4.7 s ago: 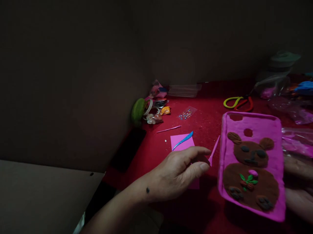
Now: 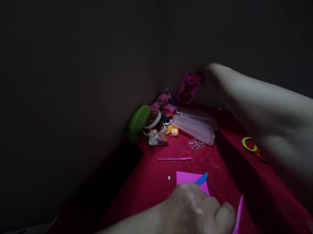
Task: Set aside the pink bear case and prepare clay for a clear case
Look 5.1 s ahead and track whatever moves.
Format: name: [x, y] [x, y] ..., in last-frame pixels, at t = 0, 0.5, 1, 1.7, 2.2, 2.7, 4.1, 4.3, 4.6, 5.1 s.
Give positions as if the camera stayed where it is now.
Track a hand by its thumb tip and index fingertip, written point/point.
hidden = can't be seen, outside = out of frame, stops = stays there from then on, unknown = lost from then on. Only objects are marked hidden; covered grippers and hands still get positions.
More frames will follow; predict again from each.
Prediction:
left hand: [230, 221]/[226, 216] [227, 216]/[218, 215] [227, 219]/[219, 215] [235, 223]/[220, 215] [231, 218]/[216, 212] [237, 222]/[219, 211] [239, 232]/[218, 214] [238, 233]/[217, 215] [240, 228]/[218, 212] [235, 224]/[223, 218]

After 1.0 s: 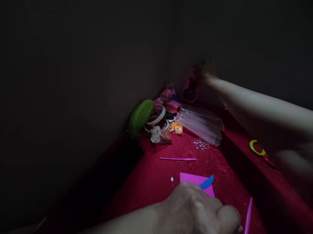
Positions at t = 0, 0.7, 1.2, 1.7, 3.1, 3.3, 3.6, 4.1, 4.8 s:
stack of clear phone cases: [201, 125] [201, 125] [201, 125] [201, 125] [201, 125] [201, 125] [201, 125] [201, 125] [197, 113]
left hand: [238, 231]/[228, 225] outside/[229, 224] [243, 230]/[224, 220] outside/[228, 220] outside/[225, 223] outside/[224, 223] outside/[226, 220] outside/[235, 230] outside/[242, 229]
right hand: [190, 70]/[192, 65] [197, 74]/[202, 63] [199, 81]/[196, 84] [199, 81]/[195, 83] [197, 80]/[192, 82] [197, 81]/[192, 82] [198, 82]/[194, 84] [212, 105]/[209, 99] [205, 125]/[203, 118]

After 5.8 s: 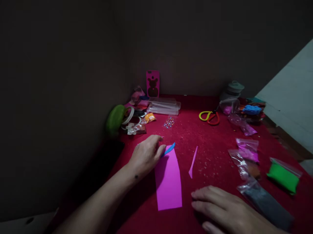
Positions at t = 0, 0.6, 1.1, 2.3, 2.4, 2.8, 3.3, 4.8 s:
bag of dark gray clay: [267, 203] [267, 203] [267, 203] [227, 195] [224, 192] [216, 189] [217, 195] [222, 203]
pink flat-tipped sculpting tool: [193, 162] [189, 158] hidden [165, 160] stops
left hand: [164, 145]/[163, 142] [173, 172]/[170, 140] [168, 161]/[179, 153] [219, 176]/[218, 185] [218, 175]/[216, 184] [212, 169]/[210, 179] [214, 172]/[212, 181] [220, 178]/[210, 186]
right hand: [209, 214]/[192, 206] [190, 202]/[183, 174] [181, 207]/[172, 180] [235, 178]/[232, 186] [231, 175]/[230, 184] [225, 172]/[221, 177] [220, 172]/[220, 180] [225, 183]/[225, 186]

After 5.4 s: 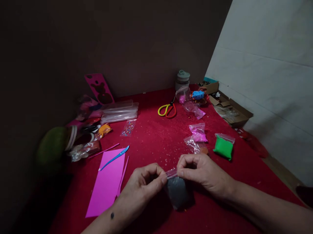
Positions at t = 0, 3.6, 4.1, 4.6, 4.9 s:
bag of dark gray clay: [178, 190] [204, 126] stops
bag of pale pink clay: hidden [82, 111] [143, 128] [171, 150] [171, 156]
left hand: [171, 175]/[165, 184] [81, 103]/[79, 102] [135, 133]/[133, 132] [172, 156]/[168, 156] [179, 163]/[172, 165]

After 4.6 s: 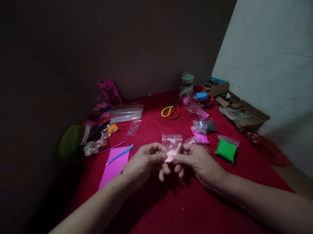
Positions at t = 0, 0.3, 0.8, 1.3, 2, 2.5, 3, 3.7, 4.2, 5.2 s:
clear phone case: hidden hidden hidden hidden hidden hidden hidden hidden [124, 110] [170, 156]
bag of pale pink clay: [172, 150] [170, 156] [174, 176] [171, 178] [172, 177] [172, 177] [166, 170] [132, 161] [111, 155] [111, 155]
bag of white clay: hidden hidden hidden hidden hidden [100, 120] [120, 133] [118, 159] [131, 158] [124, 150]
left hand: [170, 155]/[167, 155] [177, 162]/[171, 164] [171, 162]/[168, 165] unknown
right hand: [169, 156]/[173, 157] [168, 156]/[172, 159] [170, 161]/[171, 168] [167, 163]/[172, 173] [167, 163]/[172, 173] [167, 163]/[171, 172] [163, 156]/[167, 164] [138, 125]/[140, 123] [129, 110]/[131, 106] [176, 165]/[178, 153]

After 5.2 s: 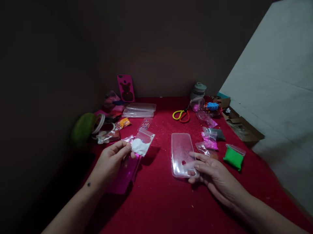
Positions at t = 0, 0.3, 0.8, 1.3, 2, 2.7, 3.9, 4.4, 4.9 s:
clear phone case: [183, 155] [178, 168] [170, 173] stops
bag of white clay: [142, 143] [151, 147] [166, 148] [176, 155] [179, 184] [184, 181] [178, 163] [175, 161] [159, 139]
left hand: [135, 145]/[132, 152] [143, 150]/[140, 155] [159, 156]/[156, 160] [181, 163]/[176, 163] [176, 161]/[175, 167] [180, 169]/[176, 175] [171, 156]/[167, 165] [169, 156]/[164, 164] [149, 143]/[149, 146]
right hand: [191, 164]/[189, 154] [188, 176]/[184, 164] [179, 158]/[177, 157] [182, 154]/[181, 160] [181, 162]/[184, 172] [178, 170]/[178, 177] [182, 158]/[180, 161] [182, 156]/[184, 164] [185, 152]/[181, 156]

